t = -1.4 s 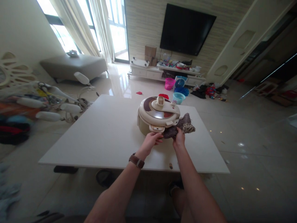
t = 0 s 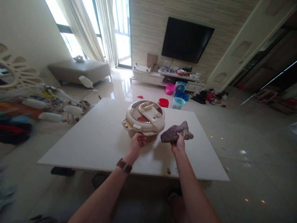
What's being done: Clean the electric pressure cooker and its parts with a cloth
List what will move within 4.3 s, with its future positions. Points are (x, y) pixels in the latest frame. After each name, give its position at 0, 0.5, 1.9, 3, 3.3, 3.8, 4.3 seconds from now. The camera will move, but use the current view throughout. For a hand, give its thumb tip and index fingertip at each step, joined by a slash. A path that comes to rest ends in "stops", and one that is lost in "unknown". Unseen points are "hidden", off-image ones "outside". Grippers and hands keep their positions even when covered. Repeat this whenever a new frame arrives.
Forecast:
cream and brown electric pressure cooker: (145, 121) (145, 121) (149, 124) (157, 121) stops
brown patterned cloth: (177, 133) (176, 134) (178, 134) (159, 141) (139, 136) (157, 113) hidden
left hand: (141, 133)/(143, 136) (150, 134)/(152, 138) (137, 132)/(133, 122) (150, 142)/(155, 142) (132, 137)/(135, 133) (159, 126)/(157, 114) unknown
right hand: (176, 133)/(176, 131) (176, 133)/(176, 131) (176, 134)/(176, 132) (168, 139)/(164, 138) (159, 150)/(154, 150) (157, 165)/(155, 164) (159, 168)/(156, 165)

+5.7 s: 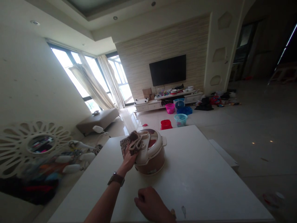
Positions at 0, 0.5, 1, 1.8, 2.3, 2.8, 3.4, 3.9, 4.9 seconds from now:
brown patterned cloth: (133, 143) (131, 158) (131, 163) (137, 172) (139, 171) (139, 170) (137, 170) (137, 170) (135, 168)
left hand: (138, 151)/(136, 143) (138, 167)/(133, 158) (135, 175)/(134, 169) (141, 167)/(144, 165) (138, 167)/(143, 163) (140, 167)/(142, 164) (137, 167)/(140, 164) (134, 168)/(139, 162) (140, 165)/(142, 164)
right hand: (138, 202)/(142, 207) (143, 199)/(146, 206) (142, 197)/(142, 204) (150, 178)/(152, 187) (150, 173)/(152, 181) (152, 168)/(153, 176) (152, 163)/(152, 171) (154, 163)/(155, 170) (154, 161)/(155, 169)

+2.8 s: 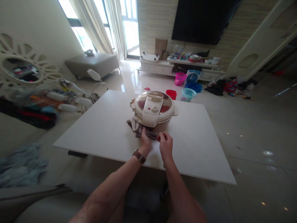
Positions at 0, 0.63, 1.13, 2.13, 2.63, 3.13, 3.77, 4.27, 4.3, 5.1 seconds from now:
brown patterned cloth: (142, 129) (140, 129) (139, 128) (138, 127) (144, 132) (127, 116) (138, 119) (183, 129) (186, 129) (163, 106)
left hand: (143, 127)/(145, 125) (140, 127)/(144, 125) (137, 126)/(142, 122) (143, 125)/(146, 125) (150, 131)/(152, 132) (124, 117)/(127, 112) (124, 118)/(133, 114) (148, 129)/(155, 136) (149, 129)/(154, 137) (135, 118)/(139, 124)
right hand: (160, 132)/(158, 139) (160, 128)/(159, 135) (163, 128)/(161, 135) (164, 128)/(162, 134) (165, 128)/(163, 134) (167, 127)/(165, 134) (149, 135)/(146, 129) (186, 130)/(184, 126) (188, 130)/(187, 126) (161, 116)/(163, 108)

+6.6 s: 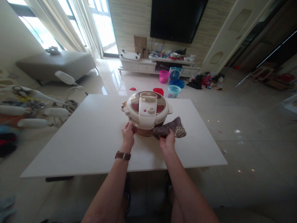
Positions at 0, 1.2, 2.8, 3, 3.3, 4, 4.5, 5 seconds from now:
cream and brown electric pressure cooker: (147, 113) (147, 113) (147, 113) (147, 113) (147, 113) (147, 112) (140, 117) (138, 118)
brown patterned cloth: hidden (155, 138) (167, 131) (167, 131) (168, 130) (169, 129) (171, 125) (166, 126)
left hand: (134, 122)/(132, 126) (133, 121)/(132, 124) (133, 121)/(131, 126) (131, 122)/(134, 128) (142, 124)/(148, 132) (154, 128)/(153, 132) (130, 134)/(126, 136) (121, 131)/(118, 129)

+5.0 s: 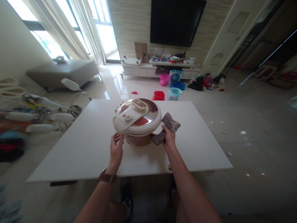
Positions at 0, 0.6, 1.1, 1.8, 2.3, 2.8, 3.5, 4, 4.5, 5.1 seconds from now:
cream and brown electric pressure cooker: (139, 121) (145, 119) (151, 114) (150, 113) (147, 114) (147, 114) (147, 114) (147, 114) (150, 114) (153, 119)
brown patterned cloth: (168, 128) (165, 136) (163, 134) (160, 134) (182, 123) (163, 125) (140, 127) (114, 126) (129, 118) (151, 118)
left hand: (123, 135)/(120, 133) (143, 138)/(128, 125) (142, 132)/(134, 124) (143, 133)/(133, 121) (136, 130)/(139, 132) (148, 142)/(157, 145) (128, 130)/(135, 127) (111, 126)/(114, 121) (141, 127)/(134, 121) (154, 133)/(156, 121)
right hand: (162, 125)/(165, 123) (162, 132)/(165, 130) (160, 129)/(165, 127) (157, 130)/(162, 127) (179, 124)/(182, 121) unknown

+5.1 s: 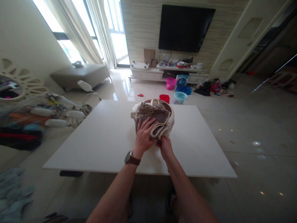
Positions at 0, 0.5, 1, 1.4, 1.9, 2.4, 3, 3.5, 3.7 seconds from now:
brown patterned cloth: (153, 120) (140, 116) (132, 117) (130, 123) (134, 130) stops
left hand: (155, 134)/(158, 123) (147, 126)/(145, 116) (139, 123)/(135, 118) (135, 125)/(134, 123) (136, 127)/(137, 127) stops

